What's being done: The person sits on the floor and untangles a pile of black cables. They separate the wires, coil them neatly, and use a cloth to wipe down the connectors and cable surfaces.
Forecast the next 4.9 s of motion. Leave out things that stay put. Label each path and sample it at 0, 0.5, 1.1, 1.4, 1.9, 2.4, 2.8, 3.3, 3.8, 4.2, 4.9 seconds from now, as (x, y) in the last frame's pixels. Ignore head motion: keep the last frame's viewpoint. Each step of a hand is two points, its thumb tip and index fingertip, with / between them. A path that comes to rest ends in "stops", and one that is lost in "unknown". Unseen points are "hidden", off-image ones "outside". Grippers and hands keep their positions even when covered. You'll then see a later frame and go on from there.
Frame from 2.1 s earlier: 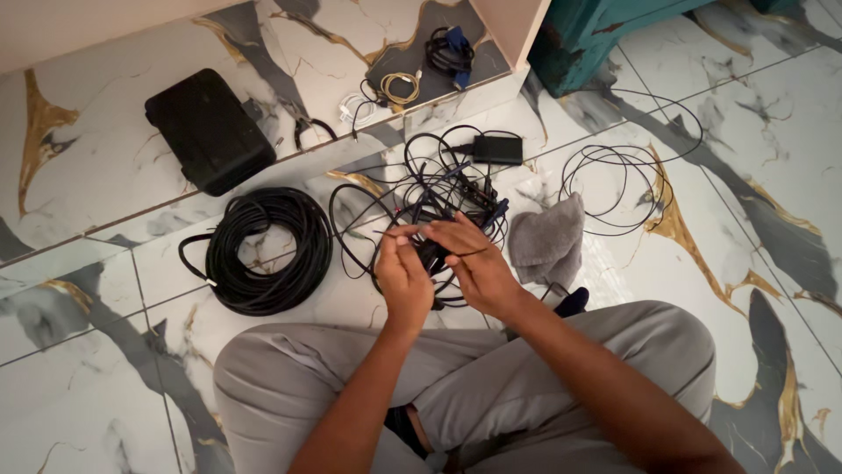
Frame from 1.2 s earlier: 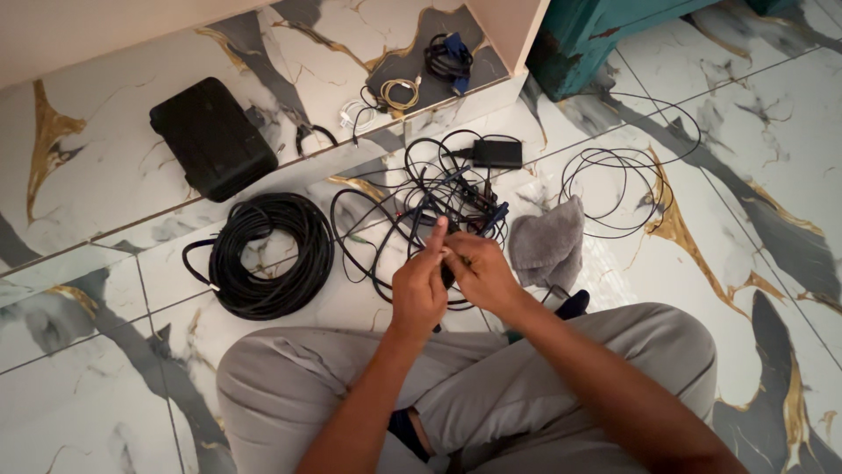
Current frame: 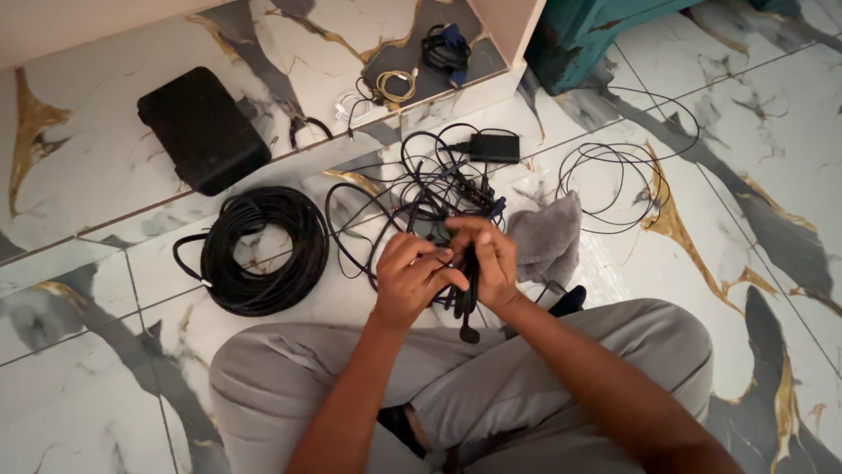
small coiled black power cord with plug: (466, 282) (463, 288) (456, 285) (457, 286) (427, 261) (414, 259) (424, 256) (419, 259) (435, 275) (431, 265) (425, 255)
left hand: (470, 283)/(447, 256) (452, 281)/(456, 262) (443, 257)/(452, 244) (442, 252)/(455, 253) (396, 234)/(410, 239) (385, 229)/(400, 234) (407, 238)/(406, 237) (399, 241)/(401, 232) (424, 245)/(423, 240) (412, 234)/(417, 236) (406, 234)/(410, 227)
right hand: (486, 232)/(454, 231) (470, 235)/(457, 259) (478, 248)/(463, 236) (473, 250)/(459, 229) (426, 279)/(444, 252) (414, 284)/(426, 269) (421, 281)/(436, 263) (427, 277)/(431, 263) (434, 252)/(435, 246) (444, 246)/(444, 238) (435, 265)/(434, 237)

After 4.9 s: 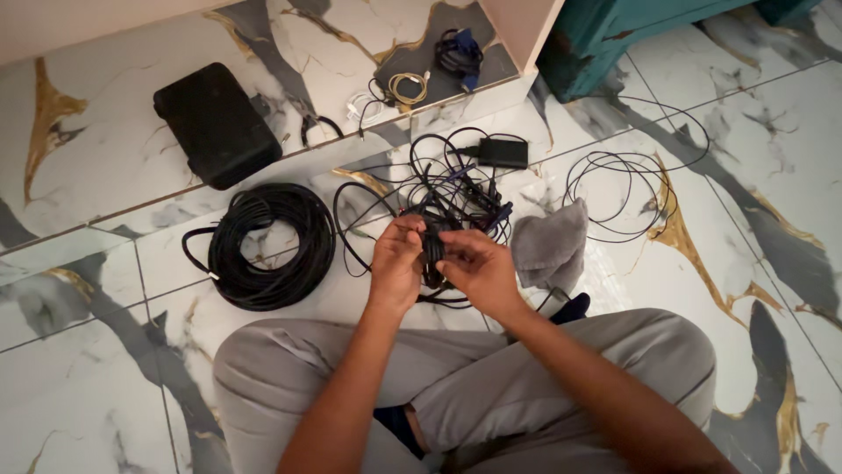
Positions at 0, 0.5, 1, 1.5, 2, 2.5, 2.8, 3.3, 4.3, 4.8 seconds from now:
small coiled black power cord with plug: (432, 255) (431, 255) (432, 268) (431, 275) (434, 279) (437, 274) (439, 270) (445, 268) (460, 270) (449, 274)
left hand: (414, 234)/(417, 227) (416, 237)/(414, 233) (426, 243)/(410, 245) (433, 246)/(415, 247) (429, 248)/(414, 248) (432, 238)/(424, 242) (432, 237)/(423, 239) (443, 247)/(431, 241) (443, 249)/(440, 255) (439, 255)/(428, 251)
right hand: (441, 265)/(441, 238) (443, 266)/(443, 239) (431, 269)/(435, 246) (431, 265)/(436, 254) (431, 265)/(435, 250) (440, 250)/(444, 247) (449, 242)/(457, 241) (456, 238)/(461, 235) (464, 229)/(471, 225) (452, 240)/(457, 236)

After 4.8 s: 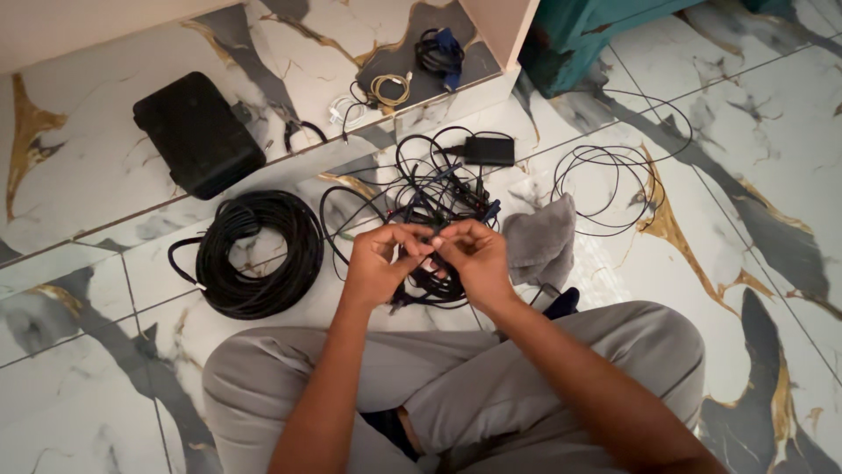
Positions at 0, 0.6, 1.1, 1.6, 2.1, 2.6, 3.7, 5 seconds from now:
left hand: (425, 256)/(413, 252) (426, 278)/(426, 251) (431, 280)/(427, 263) (433, 269)/(424, 254) (425, 253)/(416, 245) (418, 246)/(411, 239) (421, 241)/(413, 235) (425, 258)/(416, 262)
right hand: (437, 240)/(442, 236) (425, 258)/(428, 253) (427, 260)/(454, 249) (430, 256)/(459, 250) (418, 266)/(434, 247) (423, 255)/(430, 248) (432, 247)/(432, 249) (452, 227)/(454, 230)

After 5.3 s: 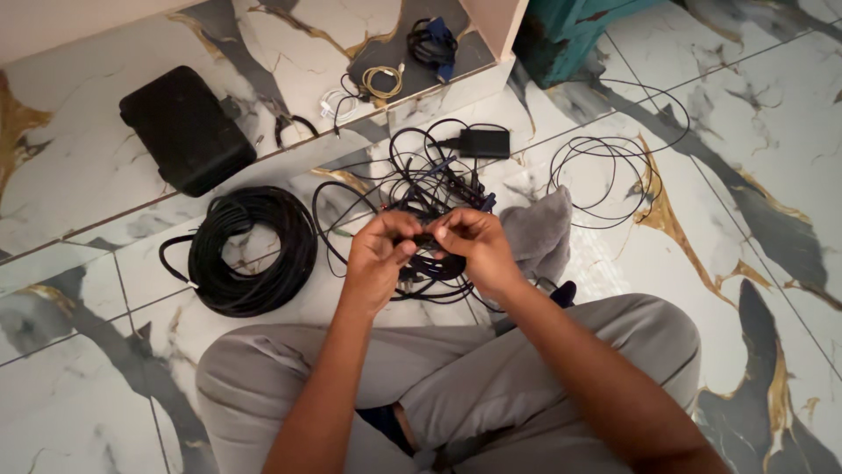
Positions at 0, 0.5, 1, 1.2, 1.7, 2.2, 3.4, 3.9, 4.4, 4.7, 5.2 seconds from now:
small coiled black power cord with plug: (435, 257) (432, 269) (433, 272) (433, 272) (426, 251) (427, 249) (439, 277) (435, 279) (413, 233) stops
left hand: (417, 242)/(409, 231) (428, 262)/(427, 232) (446, 280)/(426, 259) (445, 274)/(427, 258) (414, 238)/(411, 228) (410, 232)/(428, 244) (429, 249)/(441, 257) (421, 242)/(426, 259) (397, 223)/(415, 219) (408, 228)/(424, 224) (420, 238)/(428, 229)
right hand: (438, 231)/(438, 233) (436, 236)/(441, 238) (434, 244)/(436, 244) (433, 241)/(435, 243) (424, 269)/(420, 222) (427, 256)/(417, 216) (457, 253)/(437, 253) (443, 252)/(428, 257) (423, 258)/(433, 219) (421, 247)/(434, 220) (433, 236)/(434, 230)

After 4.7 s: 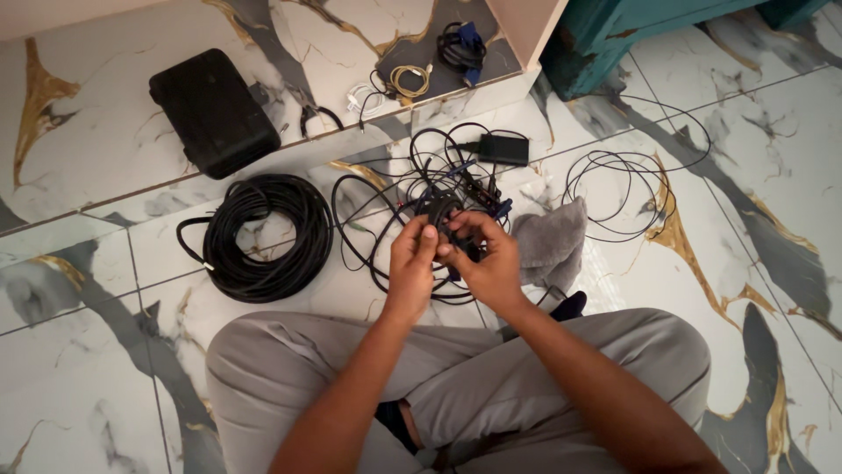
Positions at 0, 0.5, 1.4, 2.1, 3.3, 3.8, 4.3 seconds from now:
small coiled black power cord with plug: (441, 233) (439, 230) (440, 230) (437, 235) (398, 219) (399, 224) (427, 229)
left hand: (430, 226)/(445, 223) (441, 237)/(448, 229) (433, 232)/(445, 226) (421, 226)/(439, 228) (352, 212)/(380, 216) (347, 215)/(378, 221) (376, 214)/(410, 222)
right hand: (441, 245)/(456, 220) (453, 236)/(454, 230) (456, 238)/(452, 231) (454, 246)/(454, 220) (511, 214)/(500, 202) (450, 263)/(444, 227) (444, 255)/(438, 218)

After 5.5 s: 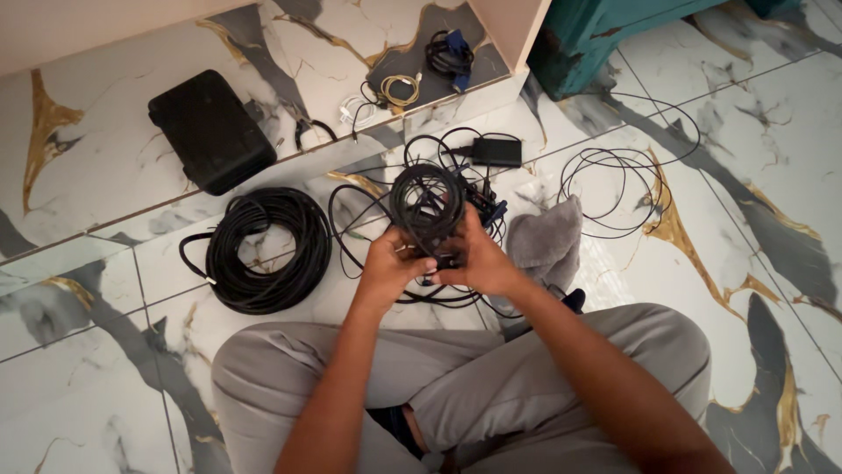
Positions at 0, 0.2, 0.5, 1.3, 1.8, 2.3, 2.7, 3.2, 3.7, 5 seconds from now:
small coiled black power cord with plug: (426, 204) (421, 212) (413, 216) (429, 223) (437, 220) (438, 220) (431, 223) (432, 220) (431, 219) (400, 111)
left hand: (433, 263)/(426, 236) (408, 229)/(414, 220) (414, 233)/(423, 233) (439, 245)/(438, 238) (389, 228)/(411, 221) (402, 229)/(417, 222) (401, 230)/(415, 225) (396, 231)/(400, 215) (397, 232)/(398, 227) (358, 113)/(372, 116)
right hand: (434, 280)/(447, 197) (441, 277)/(449, 197) (462, 258)/(455, 211) (454, 233)/(470, 197) (462, 226)/(475, 190) (462, 226)/(475, 190) (459, 231)/(454, 210) (471, 217)/(461, 202) (468, 219)/(468, 196) (429, 107)/(440, 81)

